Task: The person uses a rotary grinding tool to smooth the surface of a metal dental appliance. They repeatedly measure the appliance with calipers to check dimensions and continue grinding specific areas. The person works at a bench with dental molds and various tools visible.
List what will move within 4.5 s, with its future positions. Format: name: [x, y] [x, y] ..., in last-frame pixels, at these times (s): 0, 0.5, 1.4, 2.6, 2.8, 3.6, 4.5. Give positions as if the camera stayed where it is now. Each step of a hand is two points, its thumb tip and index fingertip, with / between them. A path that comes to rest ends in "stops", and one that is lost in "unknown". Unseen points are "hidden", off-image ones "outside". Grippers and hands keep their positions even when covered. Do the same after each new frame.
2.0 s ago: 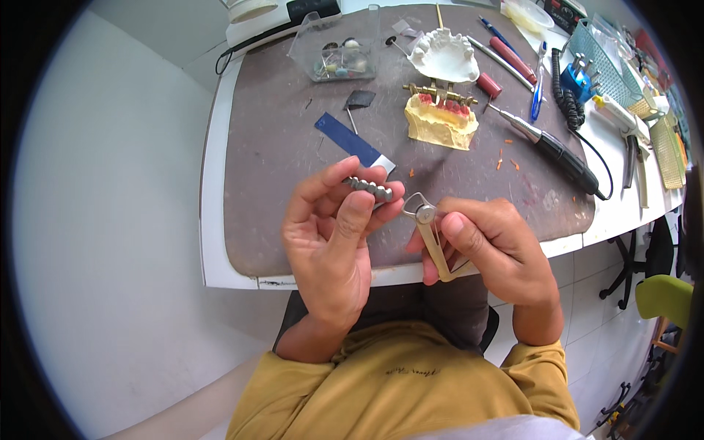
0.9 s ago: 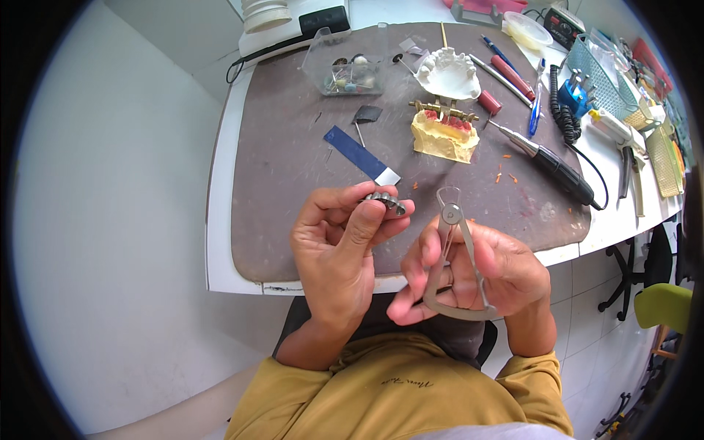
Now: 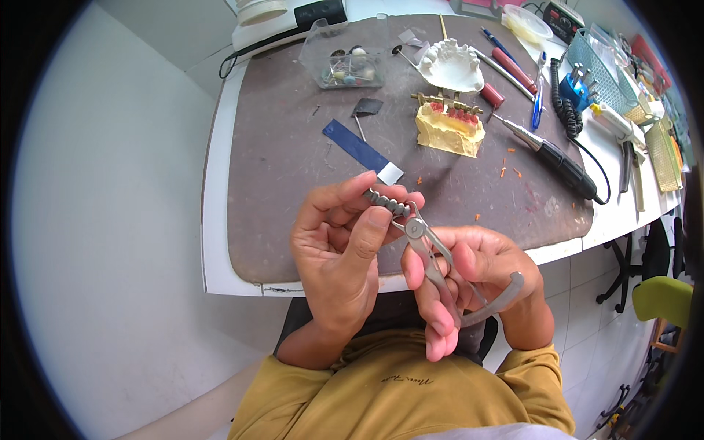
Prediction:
left hand: [376, 214]/[363, 179] [374, 214]/[365, 172] [367, 216]/[365, 172] [376, 210]/[361, 166] [373, 209]/[359, 164] [364, 206]/[358, 174] [364, 211]/[366, 176]
right hand: [461, 234]/[407, 279] [470, 228]/[405, 284] [470, 189]/[398, 272] [464, 199]/[386, 259] [470, 195]/[391, 262] [458, 219]/[388, 266] [457, 216]/[393, 266]

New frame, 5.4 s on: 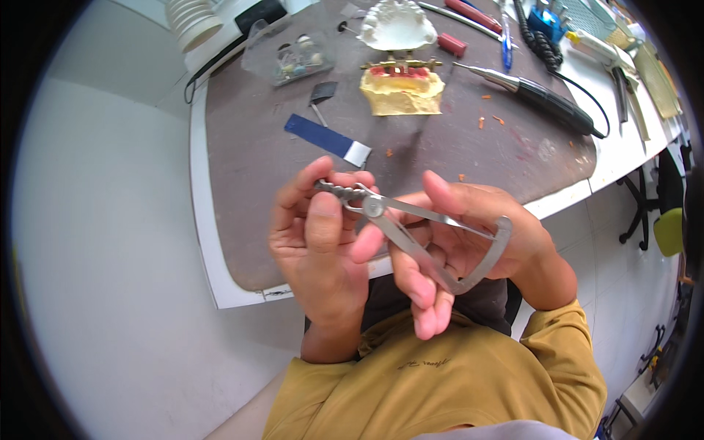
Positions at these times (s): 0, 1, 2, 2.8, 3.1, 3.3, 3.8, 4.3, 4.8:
metal dental bridge: [341, 191] [342, 191] [328, 193] [335, 194] [336, 197] [340, 195] [339, 188] [341, 188] [390, 177]
steel dental caliper: [431, 235] [428, 237] [435, 233] [431, 237] [431, 238] [427, 246] [467, 160] [443, 149] [443, 149]
rotary handpiece with grinding disc: [533, 93] [533, 93] [533, 93] [533, 93] [533, 93] [533, 93] [533, 93] [518, 88] [493, 131]
left hand: [319, 209]/[317, 168] [326, 212]/[322, 166] [319, 209]/[310, 164] [320, 207]/[315, 170] [319, 207]/[318, 173] [324, 207]/[319, 174] [325, 199]/[314, 155] [345, 200]/[318, 151] [397, 193]/[370, 145]
right hand: [428, 162]/[366, 254] [423, 182]/[363, 253] [431, 157]/[368, 261] [421, 180]/[366, 256] [422, 179]/[363, 254] [420, 200]/[363, 258] [491, 185]/[469, 133] [518, 90]/[514, 69] [429, 202]/[488, 140]

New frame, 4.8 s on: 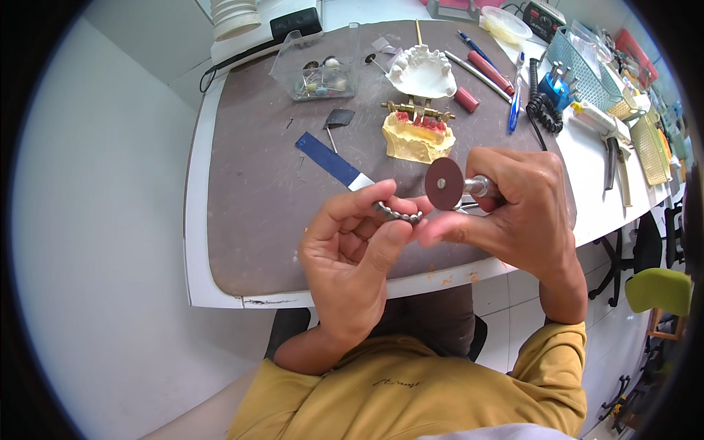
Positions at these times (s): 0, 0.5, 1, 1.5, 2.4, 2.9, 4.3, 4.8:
rotary handpiece with grinding disc: [493, 189] [483, 208] [478, 210] [479, 208] [478, 208] [481, 207] [484, 206] [477, 210]
right hand: [426, 242]/[487, 196] [422, 236]/[479, 210] [423, 238]/[475, 211] [423, 236]/[475, 209] [422, 237]/[479, 211] stops

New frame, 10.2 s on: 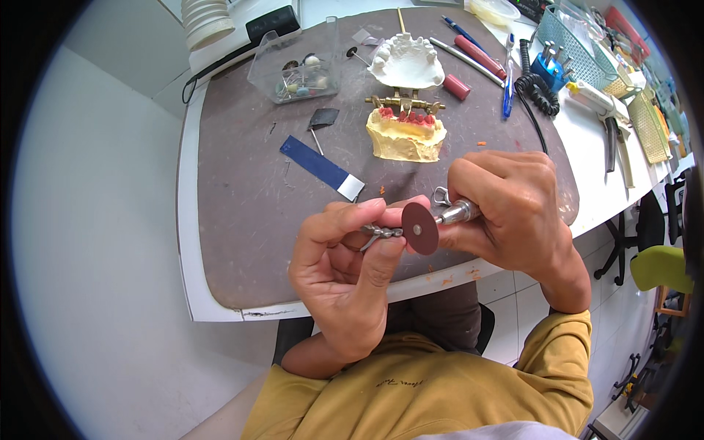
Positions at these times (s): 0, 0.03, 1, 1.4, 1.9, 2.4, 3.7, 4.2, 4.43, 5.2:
left hand: [395, 249]/[364, 201] [395, 249]/[365, 202] [397, 252]/[367, 204] [395, 247]/[367, 205] [399, 252]/[371, 209] [400, 251]/[371, 206] [405, 245]/[381, 212] stops

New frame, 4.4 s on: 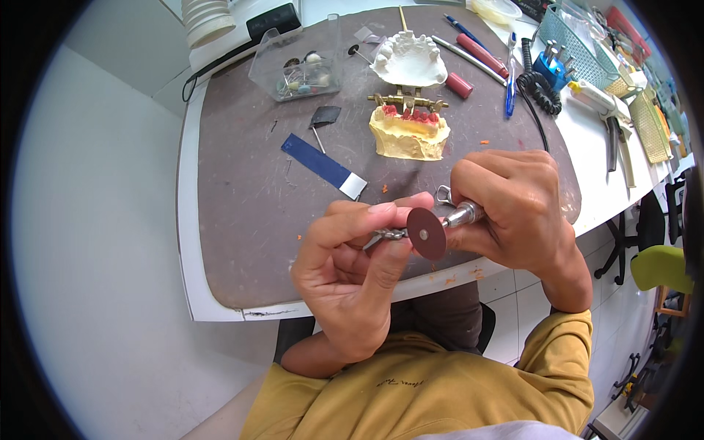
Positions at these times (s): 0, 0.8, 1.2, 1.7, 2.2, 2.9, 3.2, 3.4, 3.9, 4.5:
rotary handpiece with grinding disc: [479, 211] [479, 212] [474, 211] [476, 214] [479, 211] [482, 210] [479, 212] [491, 200] [515, 180] [486, 212]
left hand: [408, 244]/[383, 213] [407, 245]/[382, 212] [405, 246]/[381, 210] [407, 243]/[381, 218] [407, 245]/[380, 219] [406, 250]/[377, 206] [409, 247]/[379, 206] [404, 246]/[376, 210] [397, 240]/[373, 199] [405, 244]/[379, 199]
right hand: [425, 246]/[481, 203] [425, 247]/[481, 204] [425, 249]/[479, 203] [426, 252]/[480, 206] [422, 242]/[484, 207] [424, 243]/[486, 207] [426, 247]/[482, 203] [427, 243]/[489, 201] [445, 213]/[507, 179] [428, 255]/[493, 206]

